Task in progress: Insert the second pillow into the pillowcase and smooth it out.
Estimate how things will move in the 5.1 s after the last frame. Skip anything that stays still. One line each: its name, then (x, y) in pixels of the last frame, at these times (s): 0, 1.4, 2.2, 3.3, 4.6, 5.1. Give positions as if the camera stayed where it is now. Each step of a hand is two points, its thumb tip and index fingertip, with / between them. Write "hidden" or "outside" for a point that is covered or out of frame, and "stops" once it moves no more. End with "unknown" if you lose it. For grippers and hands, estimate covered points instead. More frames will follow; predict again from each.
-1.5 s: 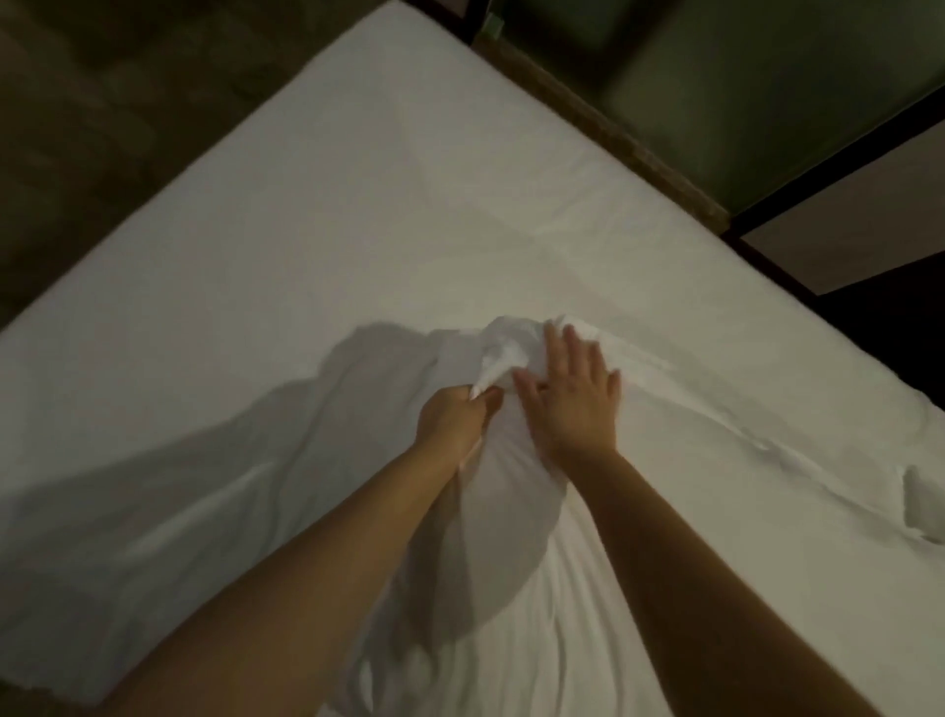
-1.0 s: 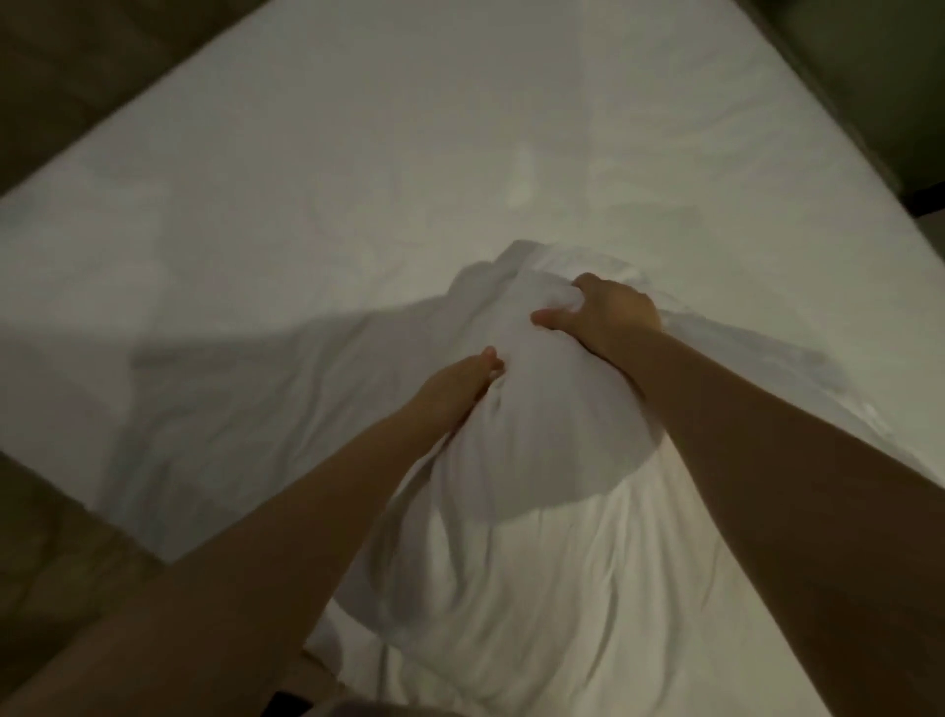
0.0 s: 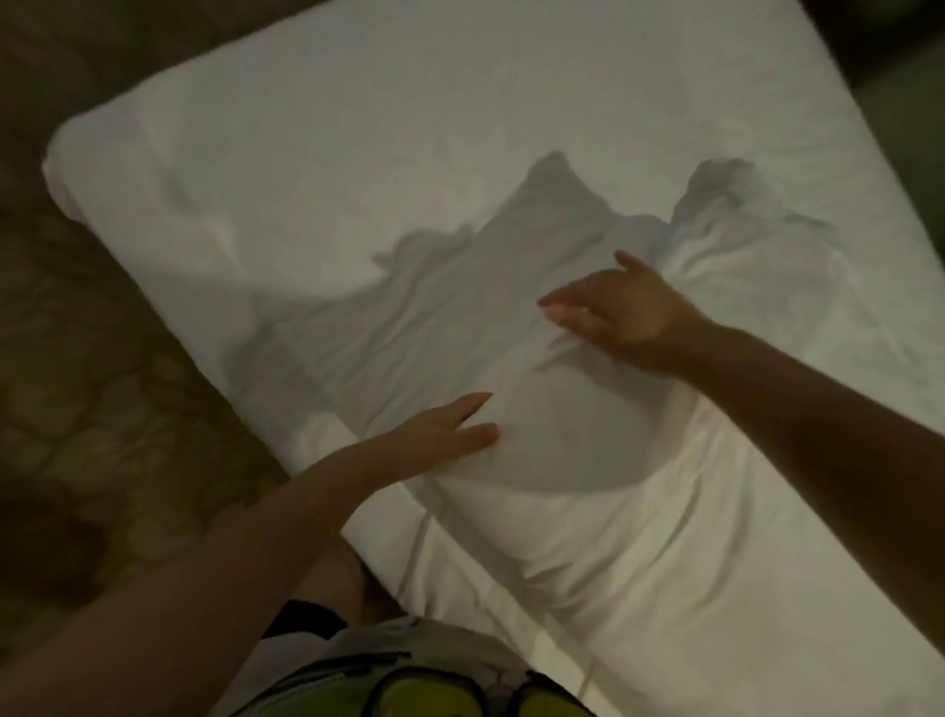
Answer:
left hand: (506, 427)/(507, 393) (806, 529)/(768, 408) outside (803, 465)/(831, 429) outside outside
right hand: (544, 304)/(535, 298) (896, 635)/(904, 535) outside (819, 488)/(853, 472) outside outside

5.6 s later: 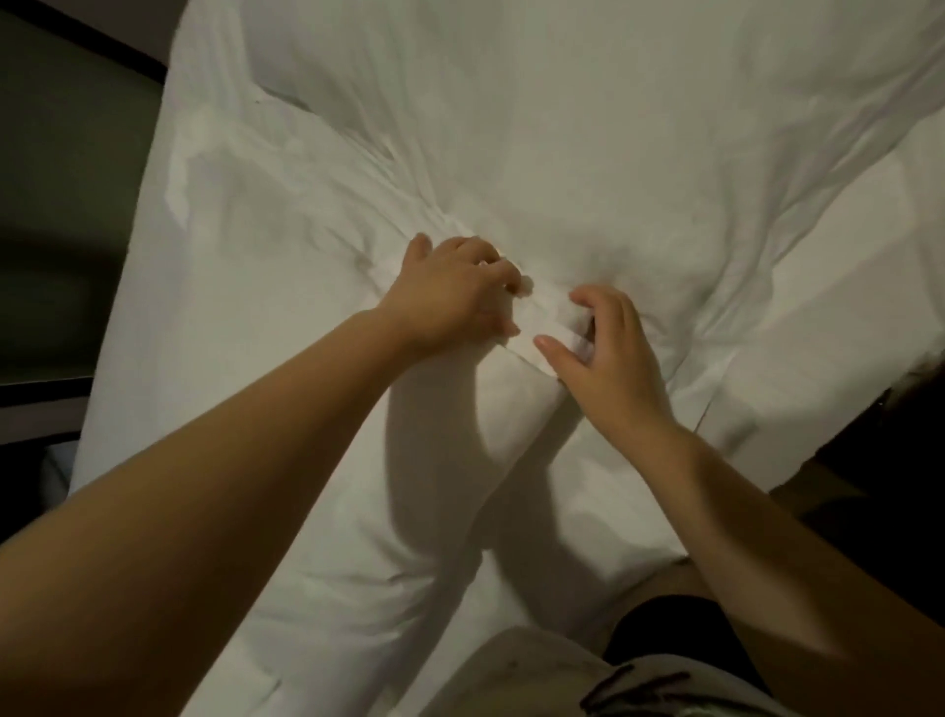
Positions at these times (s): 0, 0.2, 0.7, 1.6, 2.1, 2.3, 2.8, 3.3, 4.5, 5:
folded white duvet: (310, 444) (327, 453) (329, 446) (337, 442) (301, 543) stops
left hand: (519, 320)/(520, 283) (544, 307)/(529, 298) (558, 249)/(531, 254) (454, 244)/(450, 186) (279, 502)/(223, 422) (160, 643)/(84, 581) (164, 679)/(93, 668) (216, 517)/(183, 507) (324, 606)/(278, 603) (382, 693)/(352, 665)
right hand: (535, 335)/(568, 292) (548, 357)/(570, 338) (601, 286)/(608, 291) (504, 288)/(515, 233) (290, 509)/(283, 424) (177, 645)/(135, 576) (115, 676)/(98, 618) (201, 511)/(188, 477) (275, 629)/(267, 578) (376, 694)/(348, 648)

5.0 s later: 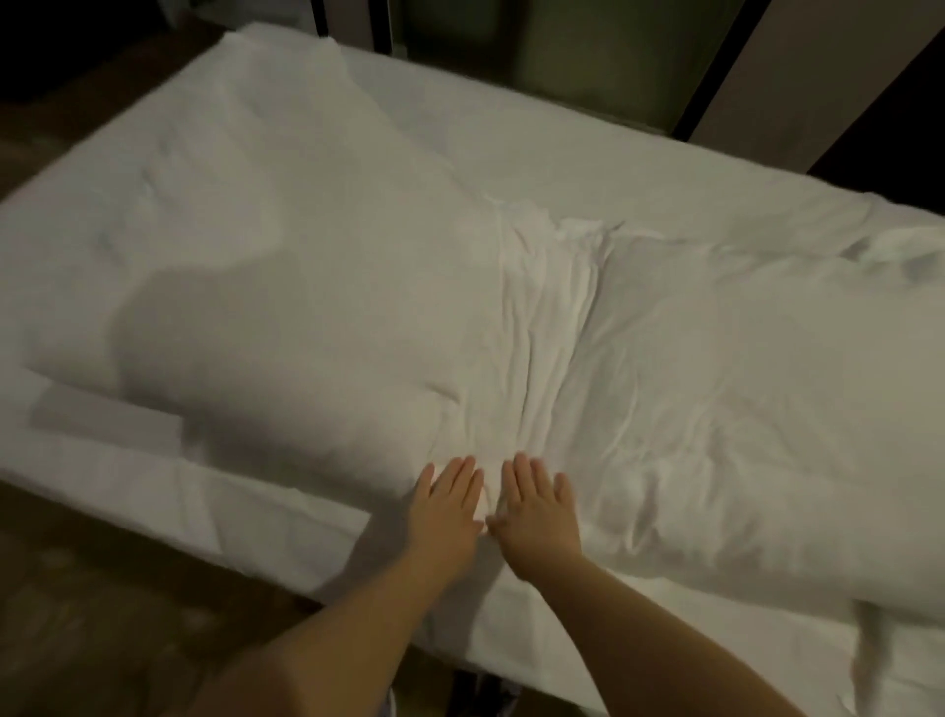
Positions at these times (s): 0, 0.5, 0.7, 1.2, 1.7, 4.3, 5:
folded white duvet: (524, 384) (524, 384) (524, 384) (539, 361) (539, 366) (806, 371) (838, 362)
left hand: (488, 509)/(479, 459) (383, 291)/(360, 228) (231, 203)/(192, 139) (202, 253)/(155, 238) (211, 237)/(212, 272) outside outside
right hand: (492, 504)/(511, 454) (409, 309)/(427, 243) (244, 220)/(277, 158) (173, 224)/(208, 181) (194, 211)/(224, 171) outside outside

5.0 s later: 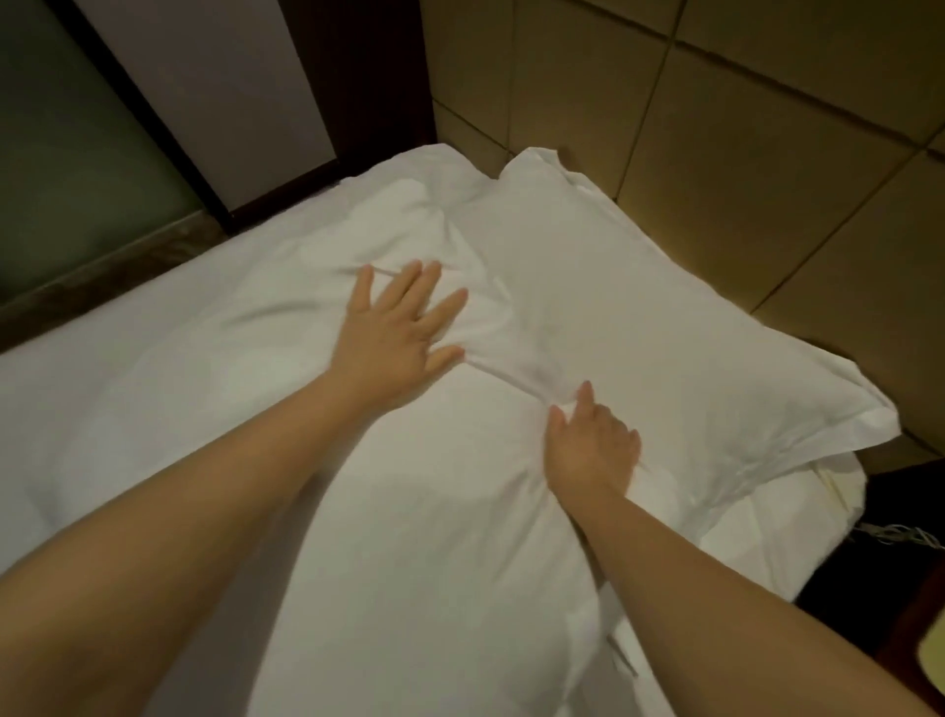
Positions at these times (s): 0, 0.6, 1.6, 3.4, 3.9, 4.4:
folded white duvet: (354, 473) (444, 392) stops
white pillow in flanged pillowcase: (650, 340) (650, 340) (616, 341) hidden outside outside
left hand: (462, 350)/(460, 298) (506, 349)/(501, 316) (591, 322)/(589, 276) unknown
right hand: (558, 409)/(588, 387) (573, 406)/(581, 413) (596, 347)/(627, 338) unknown

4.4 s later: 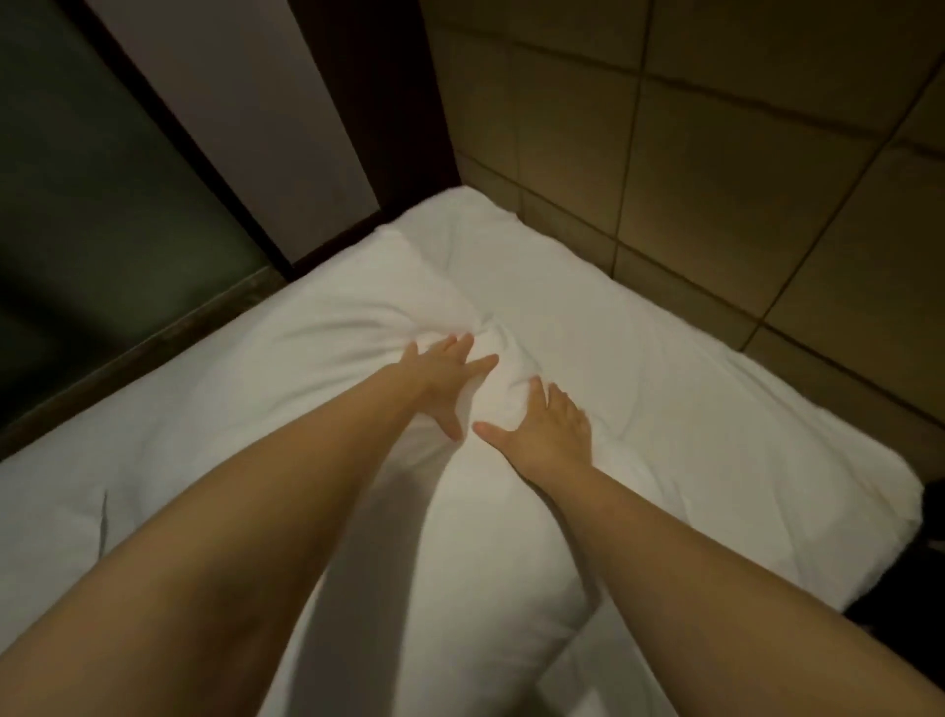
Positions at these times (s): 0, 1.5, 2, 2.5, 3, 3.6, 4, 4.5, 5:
folded white duvet: (369, 473) (398, 479) (386, 482) (376, 495) (417, 426) (518, 341) (549, 346) stops
right hand: (476, 420)/(542, 376) (513, 428)/(514, 460) (514, 431)/(511, 450) (497, 434)/(490, 444) (535, 314)/(530, 311) (708, 251)/(716, 248) (644, 248)/(664, 224) (648, 284)/(679, 258) (664, 274)/(689, 250)

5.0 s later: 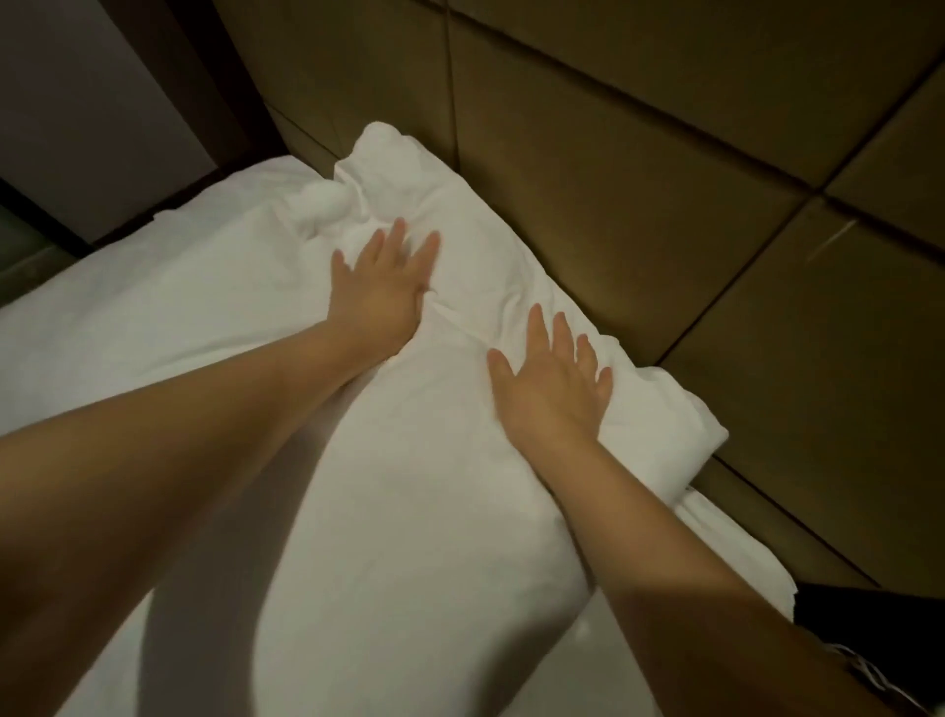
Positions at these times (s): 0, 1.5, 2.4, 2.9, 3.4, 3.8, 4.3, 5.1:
white pillow in flanged pillowcase: hidden hidden outside outside outside outside hidden (270, 573)
left hand: (429, 280)/(431, 228) outside unknown
right hand: (498, 347)/(537, 302) outside unknown

